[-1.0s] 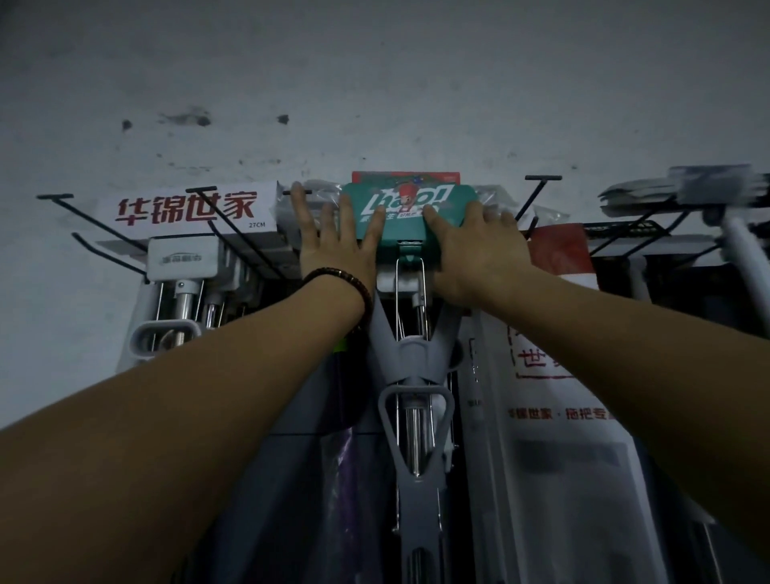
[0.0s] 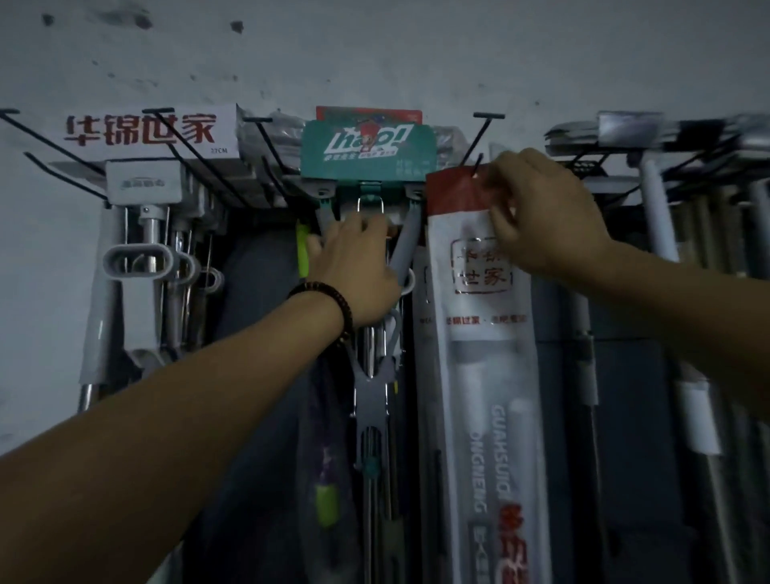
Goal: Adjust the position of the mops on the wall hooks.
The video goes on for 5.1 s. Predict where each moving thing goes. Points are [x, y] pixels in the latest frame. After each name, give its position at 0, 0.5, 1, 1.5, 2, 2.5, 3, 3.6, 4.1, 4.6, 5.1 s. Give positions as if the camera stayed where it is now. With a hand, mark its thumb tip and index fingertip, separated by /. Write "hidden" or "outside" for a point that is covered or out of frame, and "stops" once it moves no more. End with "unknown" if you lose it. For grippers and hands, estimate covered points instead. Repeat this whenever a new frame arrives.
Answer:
green-headed sponge mop: [373, 295] [406, 251] stops
mop in red and white bag: [487, 373] [482, 392] [459, 382] [428, 368] [438, 350] [450, 354] [481, 339] [483, 338] [455, 337] [451, 343] [459, 342]
mop in red and white bag: hidden hidden [536, 386] [506, 360] [471, 351] [466, 354] [542, 342] hidden hidden hidden hidden
left hand: [388, 271]/[388, 237] [503, 362]/[526, 319] [493, 340]/[510, 314] [467, 346]/[478, 331] [480, 343]/[488, 329] [493, 342]/[494, 327] [508, 332]/[552, 236] [492, 326]/[496, 200] [461, 328]/[467, 227] [456, 329]/[460, 236] [535, 266]/[526, 216]
right hand: [491, 199]/[492, 184] [546, 318]/[543, 325] [491, 275]/[497, 270] [459, 256]/[459, 254] [450, 262]/[452, 277] [451, 267]/[456, 270] [545, 158]/[505, 195] [480, 192]/[486, 199] [458, 219]/[464, 224] [458, 226]/[467, 231] [533, 215]/[532, 217]

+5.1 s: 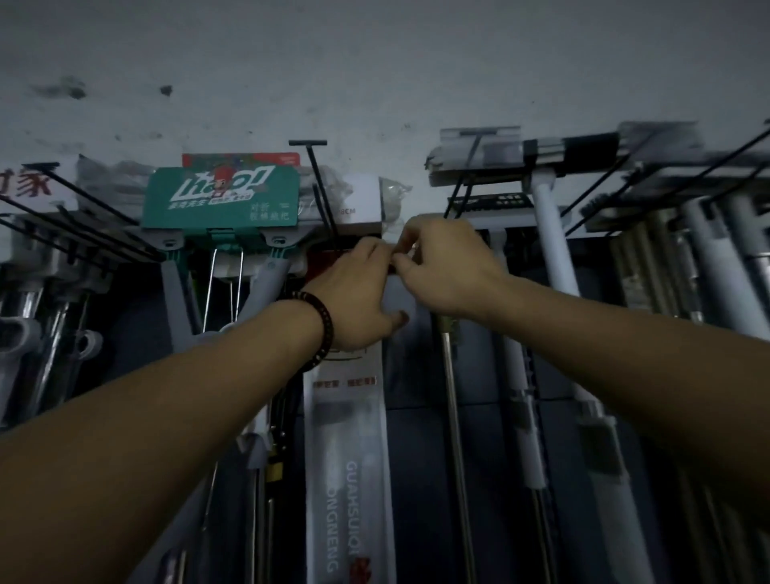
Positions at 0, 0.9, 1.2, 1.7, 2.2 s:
black-headed mop with white handle: [559, 271] [578, 331] [555, 328] [529, 331] [531, 352]
left hand: [410, 316]/[404, 256] [452, 263]/[455, 152] [464, 273]/[456, 169] [463, 270]/[445, 185] [437, 265]/[408, 251]
right hand: [395, 255]/[401, 257] [546, 215]/[548, 144] [513, 226]/[524, 173] [510, 243]/[517, 191] [454, 254]/[467, 239]

